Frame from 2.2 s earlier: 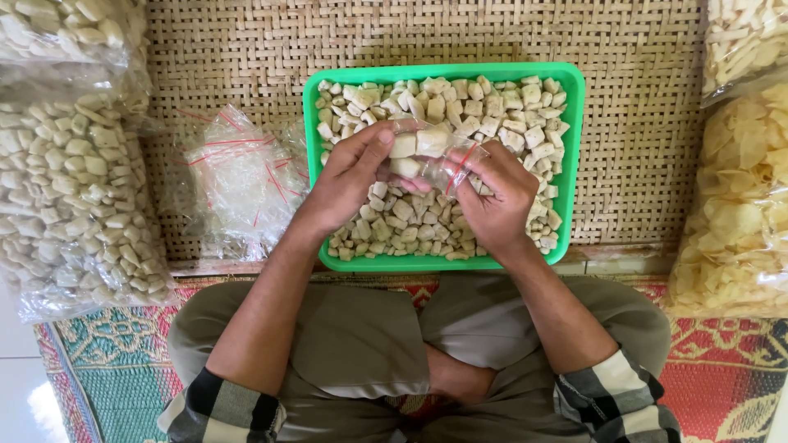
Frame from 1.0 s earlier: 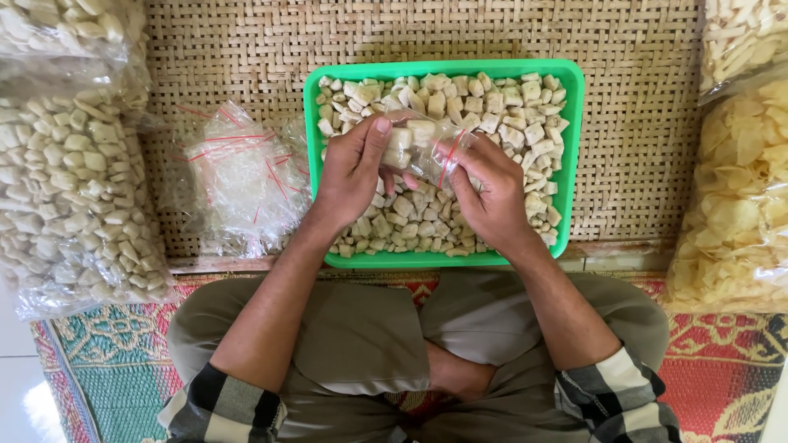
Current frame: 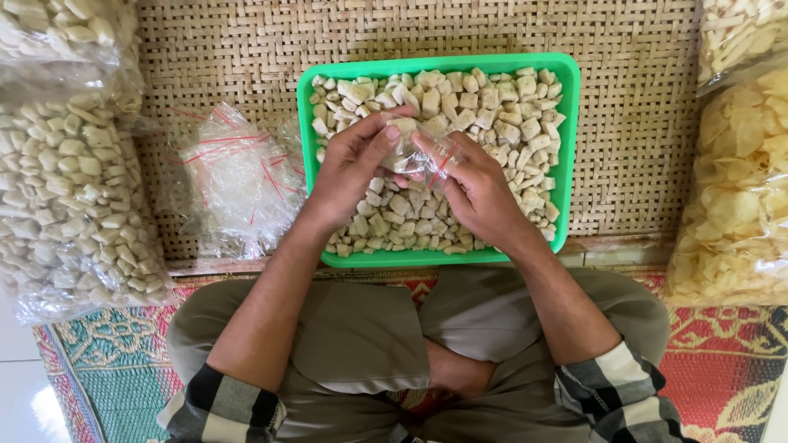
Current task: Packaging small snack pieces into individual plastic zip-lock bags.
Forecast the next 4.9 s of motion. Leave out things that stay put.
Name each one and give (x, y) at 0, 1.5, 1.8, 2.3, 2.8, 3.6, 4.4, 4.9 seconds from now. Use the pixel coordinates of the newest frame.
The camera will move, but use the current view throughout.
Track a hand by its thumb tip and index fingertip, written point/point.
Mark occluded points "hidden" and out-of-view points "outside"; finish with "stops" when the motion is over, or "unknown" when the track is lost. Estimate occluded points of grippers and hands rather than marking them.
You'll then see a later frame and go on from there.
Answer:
small clear zip-lock bag with snack pieces: (416, 151) (429, 160) (418, 148) (434, 147) (433, 148) (426, 148) stops
left hand: (394, 127)/(413, 115) (405, 132)/(421, 125) (383, 121)/(406, 116) (418, 145)/(421, 114) (421, 149)/(427, 115) (388, 121)/(415, 118) stops
right hand: (438, 166)/(413, 138) (428, 162)/(419, 144) (444, 163)/(439, 143) (462, 147)/(461, 130) (449, 152)/(453, 134) (438, 157)/(440, 150) (451, 154)/(444, 144) (436, 164)/(440, 143)

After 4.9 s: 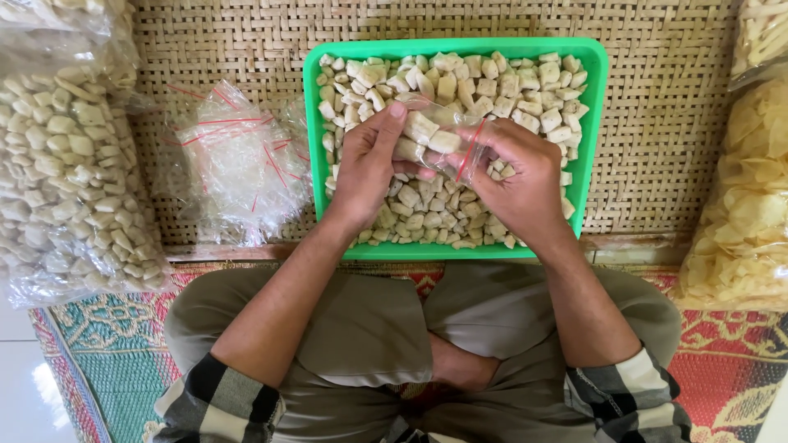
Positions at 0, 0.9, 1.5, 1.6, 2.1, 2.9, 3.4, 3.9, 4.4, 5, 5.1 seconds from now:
small clear zip-lock bag with snack pieces: (436, 138) (440, 132) (433, 150) (437, 148) (436, 150) (428, 146) (433, 148) (437, 153) (427, 144) (379, 102) (382, 102)
left hand: (398, 104)/(428, 102) (393, 106)/(421, 95) (402, 118)/(423, 133) (401, 121)/(425, 135) (397, 119)/(426, 131) (397, 108)/(427, 114) (398, 112)/(426, 120) (399, 112)/(425, 123) (377, 104)/(408, 113) (314, 85)/(351, 81) (317, 83)/(354, 82)
right hand: (448, 153)/(454, 130) (464, 134)/(460, 122) (441, 149)/(451, 133) (443, 146)/(452, 132) (441, 147)/(445, 141) (444, 149)/(429, 130) (470, 161)/(435, 149) (446, 170)/(429, 157) (470, 151)/(451, 137) (484, 157)/(483, 135) (487, 159)/(483, 137)

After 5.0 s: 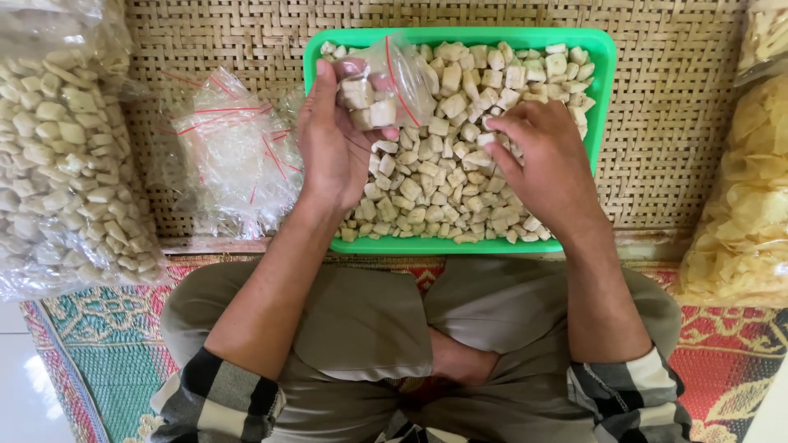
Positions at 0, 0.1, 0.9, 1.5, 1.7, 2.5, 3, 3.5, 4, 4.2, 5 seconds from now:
small clear zip-lock bag with snack pieces: (384, 89) (387, 89) (425, 114) (433, 119) (436, 123) (431, 124) (436, 128) (433, 127) (403, 104) (399, 101) (420, 115)
pale square snack piece: hidden hidden (486, 116) (480, 125) (471, 124) (438, 121) (430, 125) (422, 123) (391, 102) (387, 100) (411, 112)
left hand: (317, 70)/(355, 67) (320, 68)/(358, 67) (369, 82)/(406, 90) (376, 85)/(410, 91) (389, 91)/(418, 101) (379, 84)/(415, 95) (385, 86)/(420, 98) (377, 85)/(412, 97) (339, 66)/(377, 78) (332, 65)/(371, 76) (359, 75)/(396, 86)
right hand: (489, 148)/(489, 125) (493, 149)/(489, 127) (490, 134)/(501, 107) (492, 140)/(494, 119) (477, 144)/(488, 121) (464, 139)/(461, 138) (474, 142)/(451, 121) (482, 137)/(464, 112) (486, 125)/(490, 104) (490, 122)/(487, 98) (475, 131)/(485, 111)

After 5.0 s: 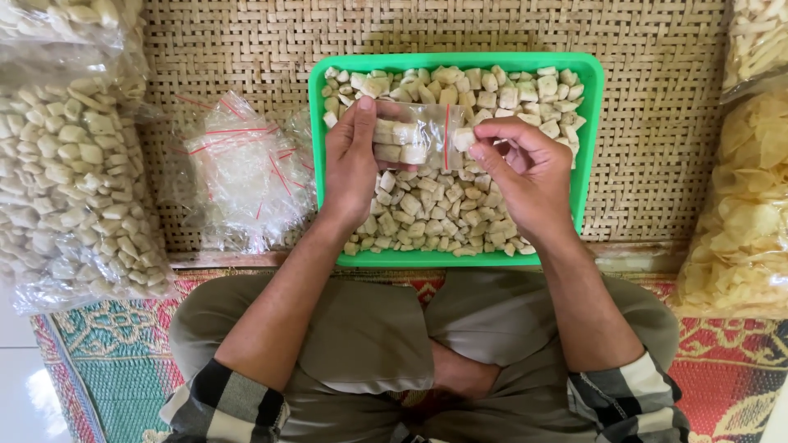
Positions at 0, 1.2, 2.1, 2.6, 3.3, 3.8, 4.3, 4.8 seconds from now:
small clear zip-lock bag with snack pieces: (416, 137) (429, 146) (432, 149) (430, 154) (416, 135) (394, 118) (411, 131) (425, 145)
pale square snack piece: (408, 134) (421, 144) (423, 149) (419, 153) hidden hidden hidden hidden
pale square snack piece: (463, 139) (446, 131) (436, 130) (419, 134) (395, 113) (371, 103) (388, 110) (410, 124)
pale square snack piece: hidden hidden hidden hidden hidden hidden (474, 137) (439, 142)
left hand: (359, 101)/(394, 110) (378, 109)/(413, 121) (381, 115)/(413, 123) (384, 114)/(417, 119) (363, 102)/(402, 102) (333, 94)/(369, 93) (356, 99)/(391, 99) (380, 107)/(413, 108)
right hand: (469, 151)/(478, 133) (462, 142)/(463, 137) (458, 142)/(447, 133) (452, 156)/(429, 140) (486, 129)/(473, 109) (447, 138)/(443, 123) (478, 148)/(481, 128) (458, 143)/(452, 135)

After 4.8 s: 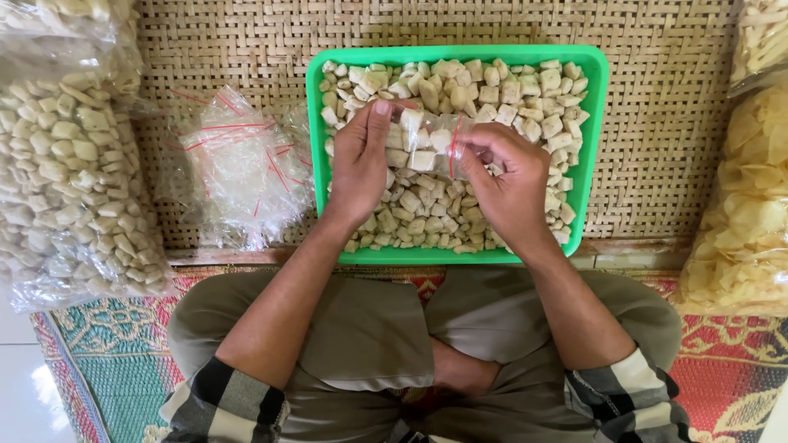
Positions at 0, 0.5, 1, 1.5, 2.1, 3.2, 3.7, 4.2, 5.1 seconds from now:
small clear zip-lock bag with snack pieces: (426, 141) (431, 142) (429, 139) (429, 137) (357, 85) (363, 90) (369, 95) (401, 116) (415, 131)
pale square snack piece: hidden (421, 142) (418, 139) (417, 138) (346, 92) (349, 97) (356, 102) (390, 120) (406, 133)
pale square snack piece: (411, 121) (416, 121) (412, 118) (408, 117) (329, 72) (332, 77) (341, 80) (378, 99) (398, 111)
pale square snack piece: (441, 139) (443, 127) (435, 119) (433, 117) (352, 64) (357, 70) (365, 73) (404, 98) (423, 113)
pale square snack piece: hidden hidden hidden hidden hidden hidden (458, 120) (458, 127) (442, 140)
left hand: (380, 102)/(414, 104) (384, 108)/(417, 107) (379, 107)/(413, 103) (378, 107)/(410, 106) (296, 76)/(328, 71) (297, 77)/(334, 70) (307, 79)/(344, 75) (350, 88)/(387, 83) (368, 99)/(403, 96)
right hand: (460, 140)/(454, 132) (464, 134)/(459, 126) (467, 137)/(448, 120) (479, 134)/(464, 113) (457, 139)/(453, 131) (441, 160)/(423, 145) (458, 137)/(463, 107) (455, 139)/(466, 115) (450, 143)/(445, 126)

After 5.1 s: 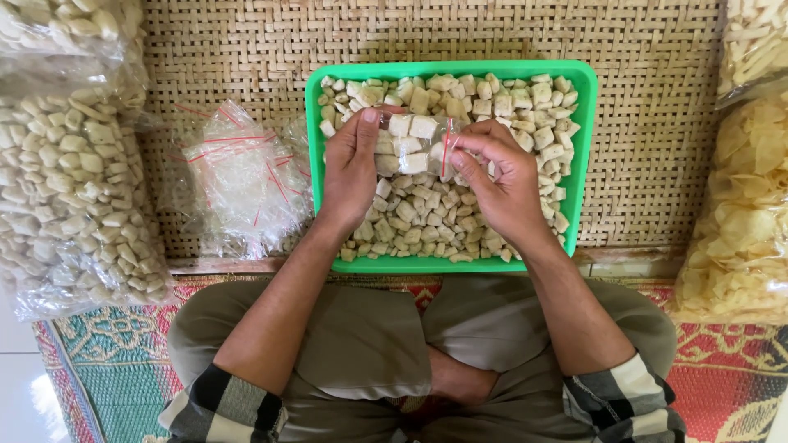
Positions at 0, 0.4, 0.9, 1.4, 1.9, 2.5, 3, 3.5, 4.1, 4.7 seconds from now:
right hand: (450, 155)/(445, 139) (461, 165)/(449, 134) (456, 172)/(458, 151) (451, 164)/(453, 139) (443, 158)/(457, 153) (443, 157)/(457, 152) (450, 180)/(445, 170) (446, 181)/(434, 174) (443, 178)/(445, 149) (463, 172)/(451, 155)

